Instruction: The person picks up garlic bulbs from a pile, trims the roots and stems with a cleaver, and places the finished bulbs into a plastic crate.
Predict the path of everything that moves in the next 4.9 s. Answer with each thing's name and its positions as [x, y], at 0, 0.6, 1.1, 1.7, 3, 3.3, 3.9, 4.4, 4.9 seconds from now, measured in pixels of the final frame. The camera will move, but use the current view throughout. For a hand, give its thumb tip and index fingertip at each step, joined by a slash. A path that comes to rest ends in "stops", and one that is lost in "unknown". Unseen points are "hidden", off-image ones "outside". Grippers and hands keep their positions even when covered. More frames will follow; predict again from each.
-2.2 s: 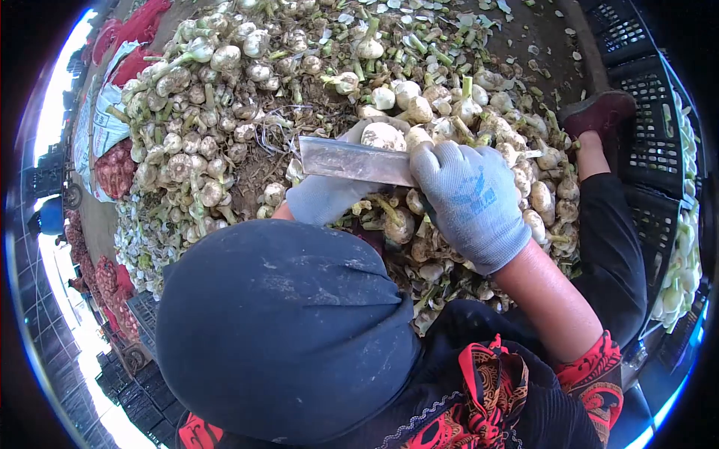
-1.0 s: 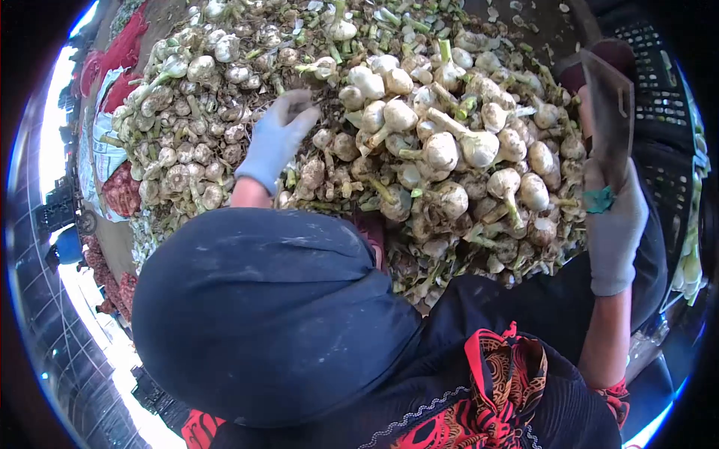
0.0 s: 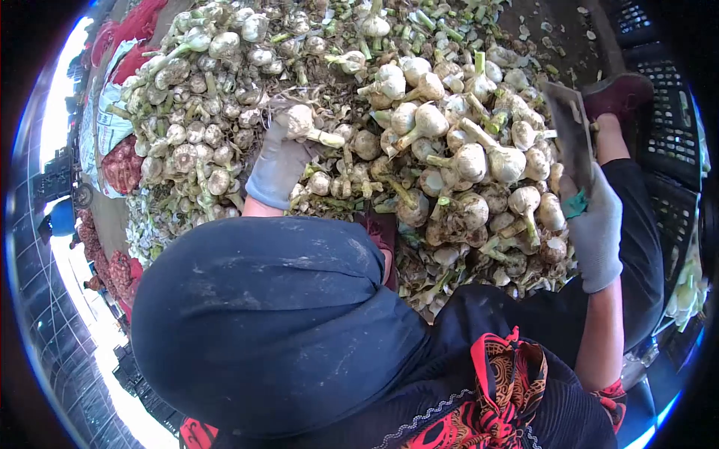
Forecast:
steel cleaver: [571, 132] [331, 157] [367, 139] [456, 38] [607, 134] [601, 133] [566, 137] [548, 135] [364, 141]
dirt-streaked garlic bulb: [297, 121] [358, 120] [347, 107] [310, 96] [407, 102] [351, 97] [351, 97] [351, 97] hidden
garlic bulb with long stem: [350, 133] [350, 133] [350, 133] [350, 133] [350, 133] [350, 133] [345, 134] [332, 120] [356, 120]
left hand: [280, 116]/[308, 109] [386, 172]/[365, 94] [374, 136]/[373, 93] [320, 121]/[317, 70] [395, 104]/[394, 80] [365, 98]/[365, 77] [347, 145]/[331, 124] [338, 127]/[334, 110] [368, 129]/[372, 100]
right hand: [567, 176]/[571, 165] [414, 171]/[410, 151] [424, 108]/[410, 83] [471, 89]/[481, 88] [587, 186]/[591, 168] [580, 184]/[586, 167] [558, 183]/[564, 163] [549, 183]/[553, 162] [438, 165]/[439, 146]

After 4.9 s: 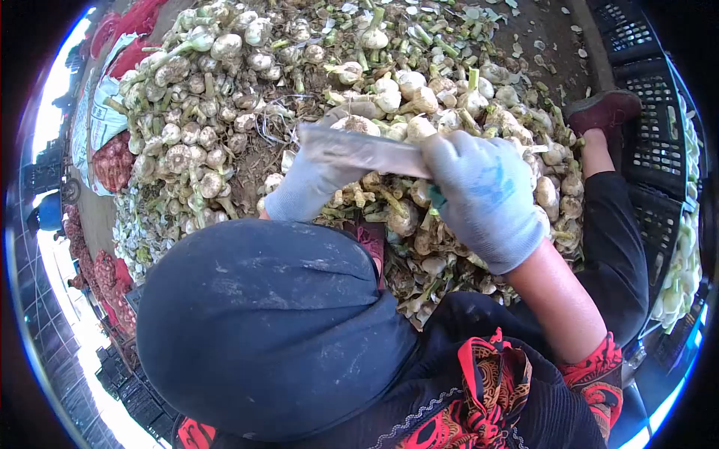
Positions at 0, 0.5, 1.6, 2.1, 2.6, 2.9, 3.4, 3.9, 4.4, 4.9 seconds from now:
steel cleaver: [365, 152] [352, 160] [349, 166] [468, 77] [430, 78] [476, 89] [448, 93] [576, 111] [573, 133] [549, 129]
garlic bulb with long stem: [356, 130] [358, 126] [370, 128] [358, 132] [340, 113] [332, 114] [391, 130] [338, 114] [331, 133] hidden
large garlic bulb: [358, 154] [358, 154] [358, 154] [358, 154] [358, 154] [358, 154] [358, 154] [358, 154] [358, 154] [342, 139]
left hand: [367, 139]/[371, 111] [363, 178]/[376, 134] [381, 164]/[389, 117] [375, 146]/[377, 114] [348, 122]/[338, 93] [321, 121]/[348, 65] [363, 99]/[420, 116] [354, 115]/[347, 100] [358, 173]/[345, 138] [348, 144]/[345, 132]
right hand: [435, 177]/[437, 158] [420, 142]/[413, 123] [427, 173]/[422, 152] [505, 111]/[506, 97] [451, 132]/[463, 122] [494, 139]/[501, 128] [495, 155]/[501, 139] [564, 155]/[570, 139] [558, 174]/[567, 156] [541, 176]/[550, 155]

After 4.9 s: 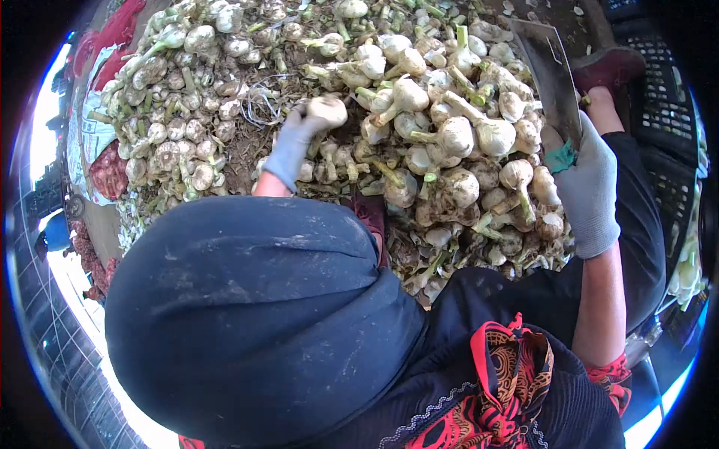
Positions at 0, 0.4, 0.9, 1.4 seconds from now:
steel cleaver: [549, 79] [408, 71] [321, 114] [482, 20]
large garlic bulb: [326, 111] [310, 83] [327, 74] [311, 89]
left hand: [331, 116]/[329, 104] [318, 93]/[338, 72] [305, 106]/[354, 77] [312, 133]/[342, 59]
right hand: [546, 131]/[553, 108] [479, 113]/[474, 95] [412, 100]/[393, 75] [513, 53]/[515, 47]

